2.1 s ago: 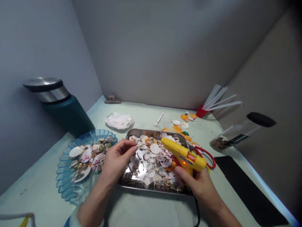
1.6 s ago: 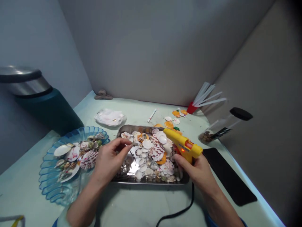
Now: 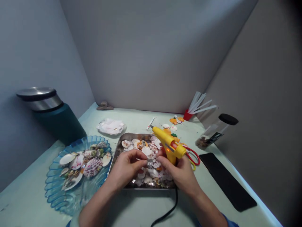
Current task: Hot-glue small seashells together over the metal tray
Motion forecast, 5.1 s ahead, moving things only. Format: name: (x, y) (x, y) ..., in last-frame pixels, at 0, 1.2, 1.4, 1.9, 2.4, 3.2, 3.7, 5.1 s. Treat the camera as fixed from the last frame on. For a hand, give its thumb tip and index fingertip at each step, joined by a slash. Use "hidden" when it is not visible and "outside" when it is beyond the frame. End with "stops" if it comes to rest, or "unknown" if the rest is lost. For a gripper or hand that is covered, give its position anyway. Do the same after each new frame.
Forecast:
yellow hot glue gun: (169, 144) (169, 146) (169, 146) (163, 153) (162, 155) (173, 150) hidden (162, 150)
small white seashell: hidden (146, 157) (146, 155) (146, 155) (145, 156) (142, 151) (131, 146) (136, 147)
left hand: (148, 161)/(146, 161) (147, 159)/(145, 154) (145, 158)/(143, 154) (146, 158)/(141, 155) (145, 158)/(143, 155) (141, 153)/(138, 151) (130, 148)/(129, 144) (135, 151)/(132, 146)
right hand: (159, 156)/(160, 154) (154, 153)/(156, 153) (155, 152)/(156, 151) (152, 158)/(154, 151) (151, 160)/(152, 153) (158, 156)/(159, 158) unknown

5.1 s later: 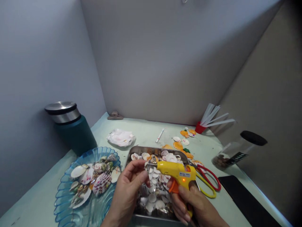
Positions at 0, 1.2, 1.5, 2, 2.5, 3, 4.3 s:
yellow hot glue gun: (178, 172) (180, 175) (180, 174) (182, 180) stops
small white seashell: (149, 166) (146, 165) (146, 167) (147, 168) (149, 172) (150, 175) (150, 170)
left hand: (148, 170)/(144, 163) (144, 167)/(144, 159) (144, 168)/(144, 161) (145, 169)/(145, 162) (148, 173)/(149, 166) (147, 174)/(153, 170) (148, 171)/(151, 162)
right hand: (177, 184)/(171, 190) (175, 187)/(169, 188) (177, 187)/(170, 190) (174, 192)/(172, 191) (179, 194)/(173, 195) (184, 197)/(180, 203) (178, 194)/(174, 197)

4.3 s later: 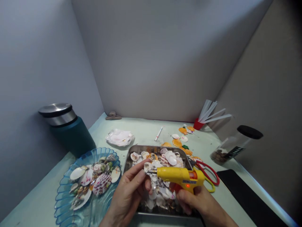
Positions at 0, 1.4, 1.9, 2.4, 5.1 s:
left hand: (147, 170)/(149, 160) (147, 172)/(144, 162) stops
right hand: (177, 190)/(174, 194) (176, 186)/(174, 190) (176, 186)/(173, 188) (176, 187)/(173, 189) (173, 189)/(168, 186)

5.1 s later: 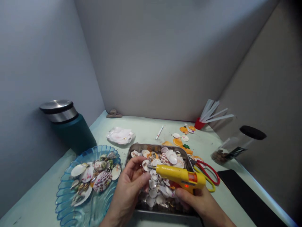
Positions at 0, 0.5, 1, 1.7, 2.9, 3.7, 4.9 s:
yellow hot glue gun: (181, 176) hidden hidden (182, 176) (181, 181) stops
left hand: (150, 172)/(145, 160) (149, 171)/(146, 160) (148, 169)/(145, 160) (148, 169)/(146, 160) (147, 168)/(145, 162) (147, 168)/(145, 162) (145, 165)/(145, 160)

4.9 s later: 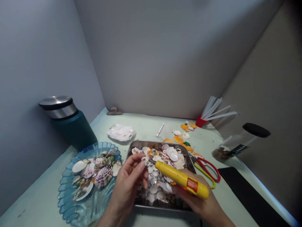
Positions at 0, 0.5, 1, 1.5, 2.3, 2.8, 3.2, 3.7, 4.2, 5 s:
yellow hot glue gun: (181, 178) (181, 179) (181, 179) (182, 179) (182, 166) (181, 165) (177, 161) (178, 163) (179, 166) (177, 171)
right hand: (172, 186)/(173, 185) (172, 186)/(173, 186) (172, 186)/(172, 186) (173, 187)/(173, 187) (177, 177)/(174, 185) (175, 174)/(172, 180) (172, 170)/(170, 175) (172, 173)/(171, 177) (171, 175)/(170, 176) (169, 181)/(167, 171)

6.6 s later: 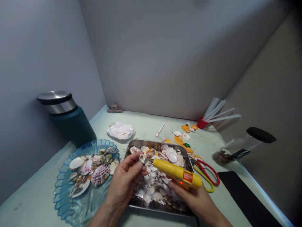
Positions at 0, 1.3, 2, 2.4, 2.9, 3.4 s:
right hand: (170, 184)/(168, 173) (168, 184)/(169, 186) (169, 184)/(171, 187) (169, 184)/(172, 190) (170, 185)/(168, 187) (170, 186)/(169, 179)

